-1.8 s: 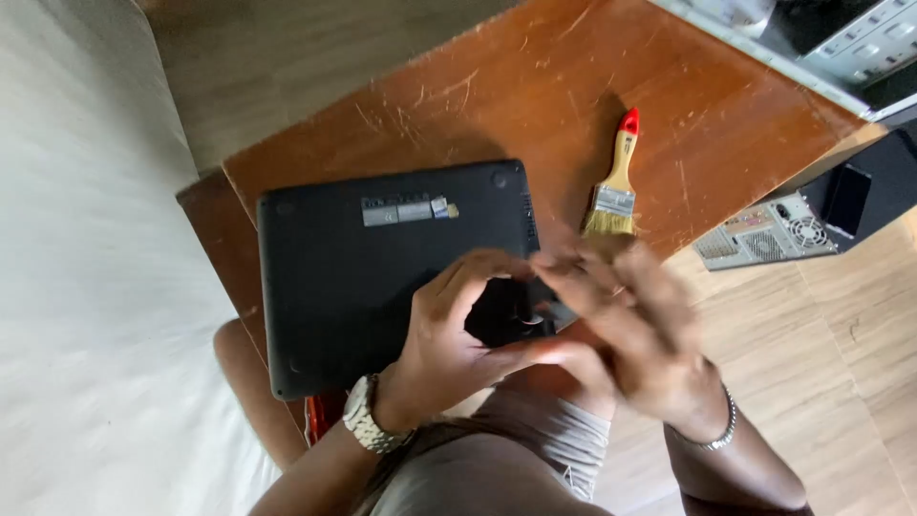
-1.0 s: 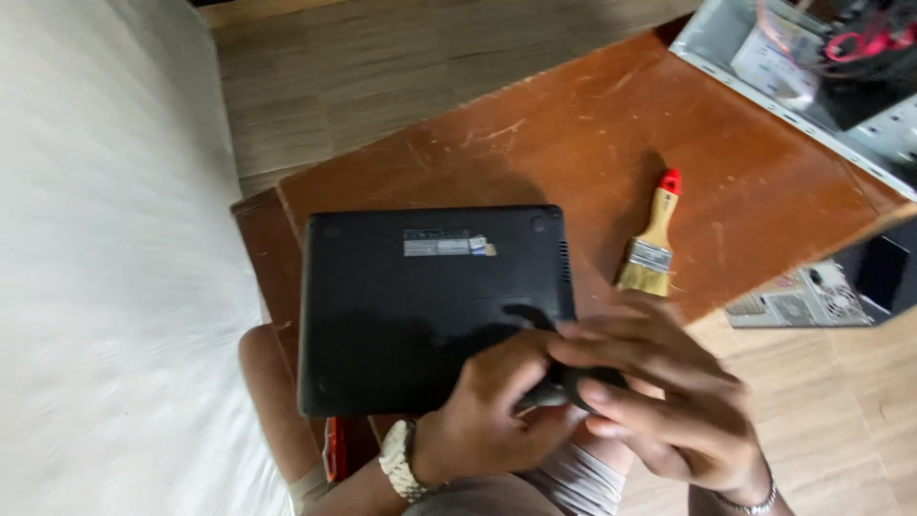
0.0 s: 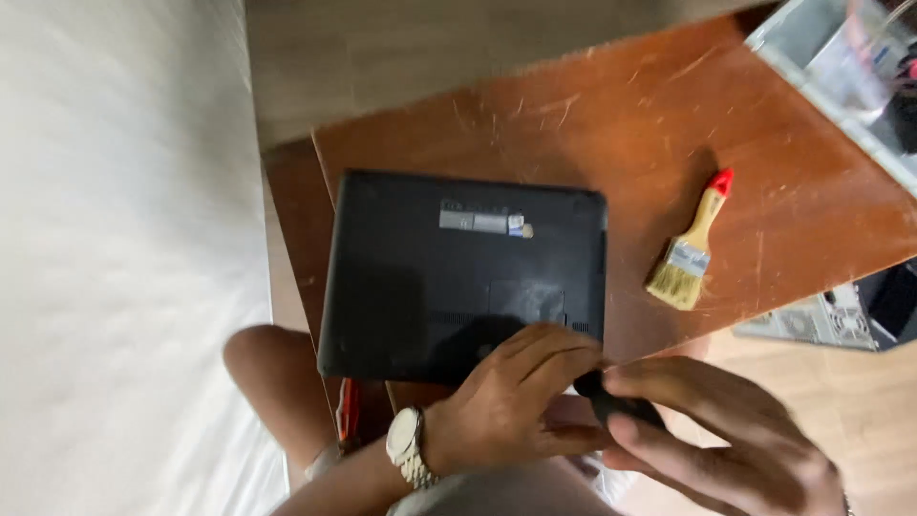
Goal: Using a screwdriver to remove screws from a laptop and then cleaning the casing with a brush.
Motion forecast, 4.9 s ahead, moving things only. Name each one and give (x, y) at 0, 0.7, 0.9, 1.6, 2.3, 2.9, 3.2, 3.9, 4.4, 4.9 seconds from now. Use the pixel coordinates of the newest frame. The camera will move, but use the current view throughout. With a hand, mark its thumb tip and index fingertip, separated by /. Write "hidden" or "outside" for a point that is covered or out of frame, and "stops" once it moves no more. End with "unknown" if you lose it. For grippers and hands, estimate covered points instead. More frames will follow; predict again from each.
black-handled screwdriver: (616, 404) (645, 428) (658, 424) (662, 383) (676, 334) (628, 291) (646, 291) (655, 296) (649, 279) (654, 284)
left hand: (616, 436)/(601, 362) (653, 463)/(638, 359) (645, 435)/(633, 377) (646, 400)/(644, 346) (605, 350)/(622, 310) (587, 303)/(586, 299) (633, 302)/(614, 272) (638, 318)/(637, 259) (646, 333)/(647, 245) (638, 305)/(621, 265)
right hand: (605, 451)/(602, 411) (614, 460)/(662, 412) (640, 464)/(674, 406) (652, 439)/(675, 366) (641, 358)/(701, 302) (638, 320)/(667, 251) (650, 339)/(670, 243) (621, 320)/(659, 244) (625, 304)/(677, 261) (612, 301)/(672, 240)

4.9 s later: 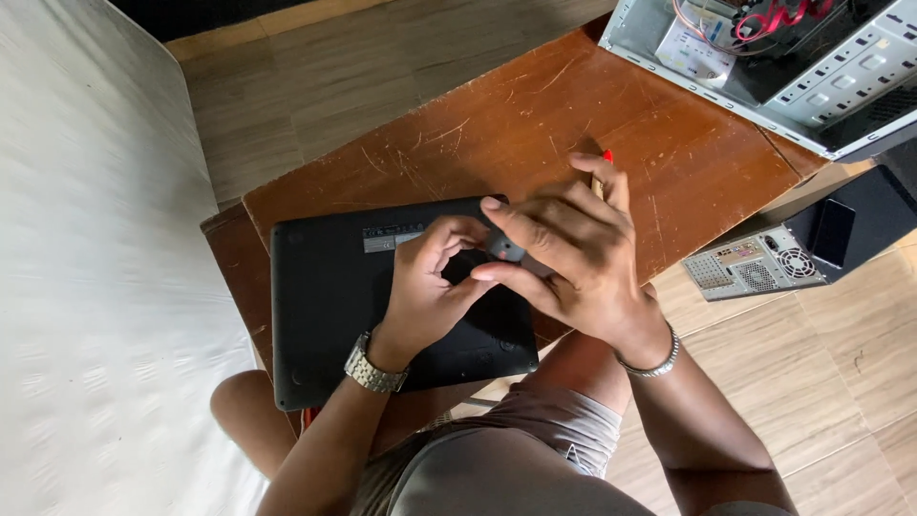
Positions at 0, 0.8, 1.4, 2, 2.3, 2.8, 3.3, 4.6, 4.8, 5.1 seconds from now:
black-handled screwdriver: (504, 247) (528, 223) (575, 225) (550, 220) (543, 223) (567, 218) (559, 220) (562, 132) (564, 138) (545, 134)
left hand: (507, 269)/(486, 240) (522, 296)/(507, 206) (551, 281)/(533, 219) (556, 245)/(541, 212) (551, 244)/(544, 187) (565, 256)/(544, 204) (563, 246)/(549, 199) (505, 281)/(491, 210) (507, 262)/(484, 209) (535, 167)/(514, 145)
right hand: (470, 266)/(487, 205) (513, 247)/(535, 174) (528, 247)/(582, 187) (549, 234)/(550, 177) (521, 235)/(537, 196) (515, 235)/(575, 149) (529, 233)/(554, 179) (553, 143)/(592, 83) (532, 153)/(591, 106) (506, 132)/(573, 113)

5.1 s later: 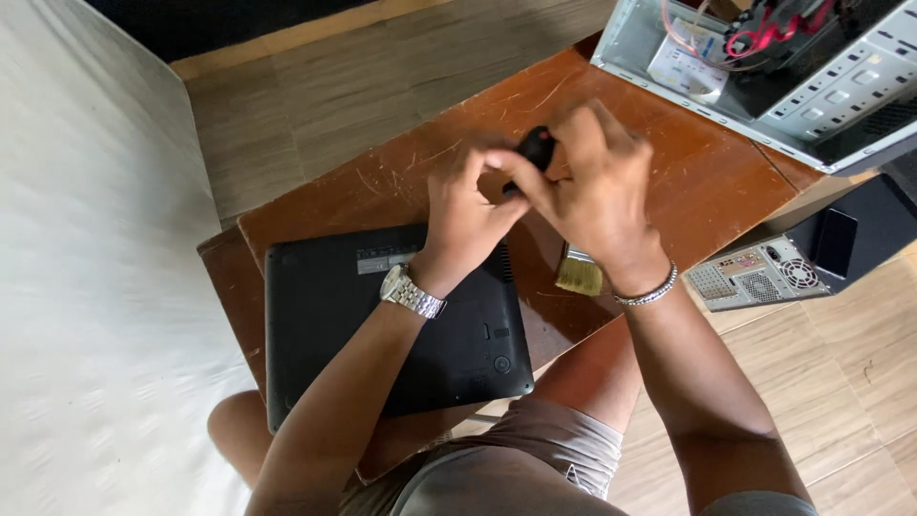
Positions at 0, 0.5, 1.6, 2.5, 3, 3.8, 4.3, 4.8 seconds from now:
black-handled screwdriver: (529, 156) (518, 150) (506, 149) (430, 197) (402, 183) (420, 173) (423, 175) (413, 187)
left hand: (522, 187)/(500, 166) (534, 187)/(492, 112) (512, 189)/(484, 95) (415, 254)/(424, 223) (423, 206)/(393, 152) (437, 216)/(408, 183) (427, 202)/(394, 156) (422, 319)/(397, 197)
right hand: (487, 157)/(554, 138) (499, 157)/(513, 106) (483, 166)/(485, 97) (405, 218)/(403, 162) (390, 177)/(363, 136) (391, 184)/(404, 124) (387, 183)/(381, 125) (397, 196)/(396, 122)

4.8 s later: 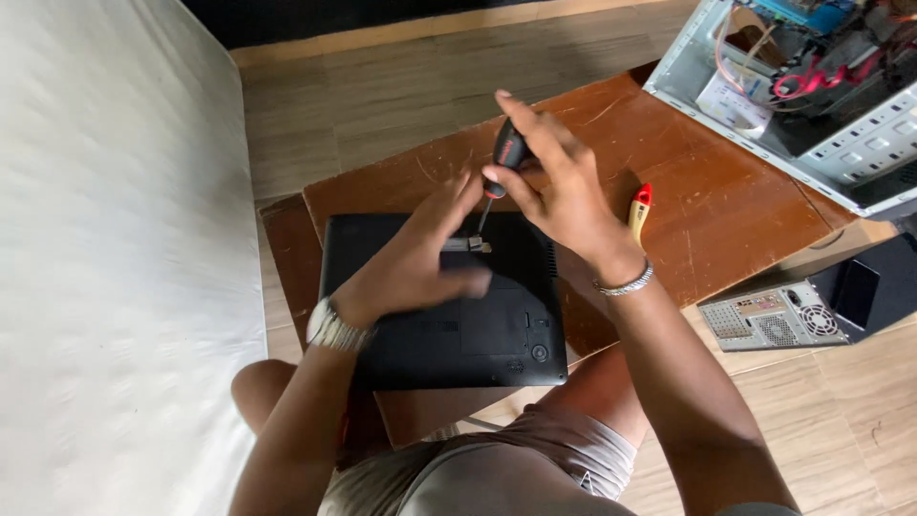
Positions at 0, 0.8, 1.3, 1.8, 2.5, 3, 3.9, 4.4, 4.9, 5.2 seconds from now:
black-handled screwdriver: (503, 161) (538, 248) (523, 246) (509, 253) (491, 246) (504, 249) (498, 241) (492, 287) (487, 334) (473, 366)
black laptop: (441, 300) (466, 276) stops
left hand: (491, 284)/(479, 172) (484, 365)/(411, 293) (488, 337)/(459, 272) (513, 279)/(489, 226) (499, 273)/(479, 194) (498, 271)/(488, 206) (494, 266)/(480, 206) (487, 321)/(487, 260) (471, 368)/(472, 356) (477, 406)/(478, 317)
right hand: (483, 169)/(504, 98) (524, 271)/(566, 198) (514, 257)/(536, 201) (502, 269)/(478, 212) (469, 262)/(468, 187) (493, 251)/(475, 205) (476, 258)/(481, 190) (479, 315)/(499, 250) (460, 355)/(466, 298) (469, 409)/(460, 354)

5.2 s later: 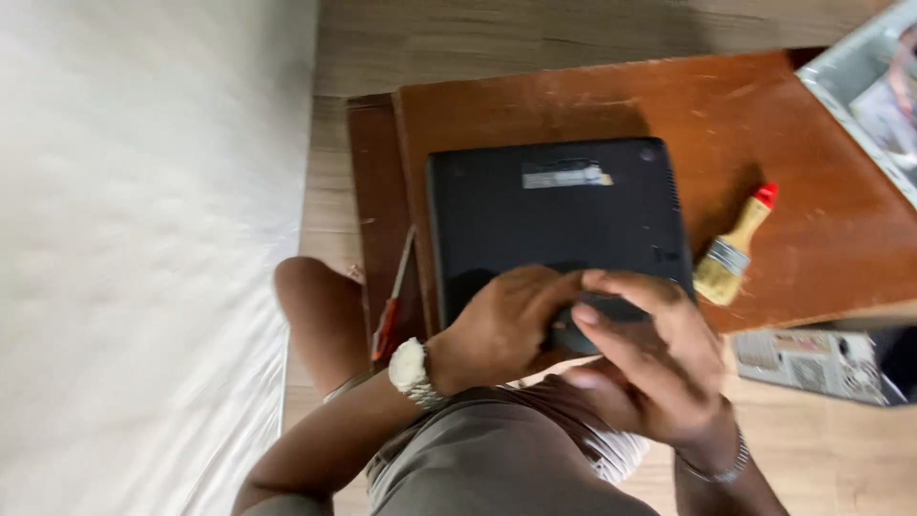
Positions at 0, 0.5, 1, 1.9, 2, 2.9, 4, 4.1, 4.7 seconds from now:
black-handled screwdriver: (585, 330) (576, 356) (579, 361) (557, 340) (556, 331) (575, 319) (476, 309) (466, 308) (447, 347)
left hand: (577, 373)/(590, 279) (580, 382)/(594, 267) (597, 366)/(603, 270) (549, 344)/(563, 314) (540, 357)/(566, 307) (561, 360)/(589, 276) (450, 330)/(456, 327) (445, 324)/(451, 321) (452, 357)/(444, 302)
right hand: (576, 374)/(582, 314) (596, 386)/(601, 328) (605, 397)/(597, 338) (567, 384)/(570, 326) (545, 355)/(570, 317) (549, 342)/(580, 289) (446, 338)/(463, 272) (438, 336)/(449, 268) (424, 381)/(417, 324)

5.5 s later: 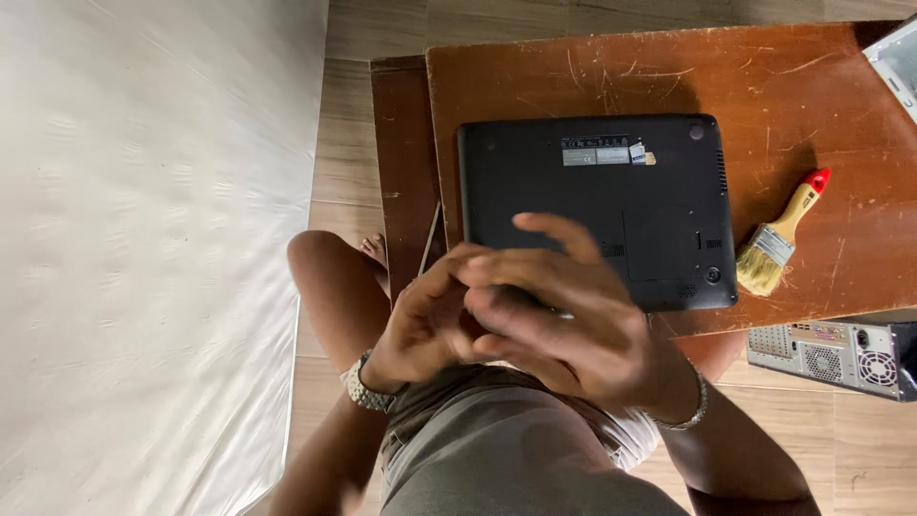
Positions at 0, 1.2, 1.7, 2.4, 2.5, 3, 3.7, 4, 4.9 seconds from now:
black-handled screwdriver: (504, 304) (513, 297) (549, 285) (810, 266) (804, 271) (816, 297) (835, 289) (824, 293) (818, 305)
left hand: (479, 347)/(495, 273) (504, 353)/(503, 269) (519, 341)/(524, 275) (743, 298)/(747, 293) (735, 299)/(749, 294) (787, 322)/(802, 254) (797, 339)/(828, 262) (782, 307)/(794, 276) (767, 311)/(779, 284)
right hand: (476, 348)/(472, 299) (475, 323)/(507, 263) (553, 311)/(576, 232) (824, 275)/(908, 235) (813, 278)/(901, 236) (790, 316)/(868, 280) (789, 301)/(879, 256) (821, 325)/(871, 256) (787, 310)/(877, 266)

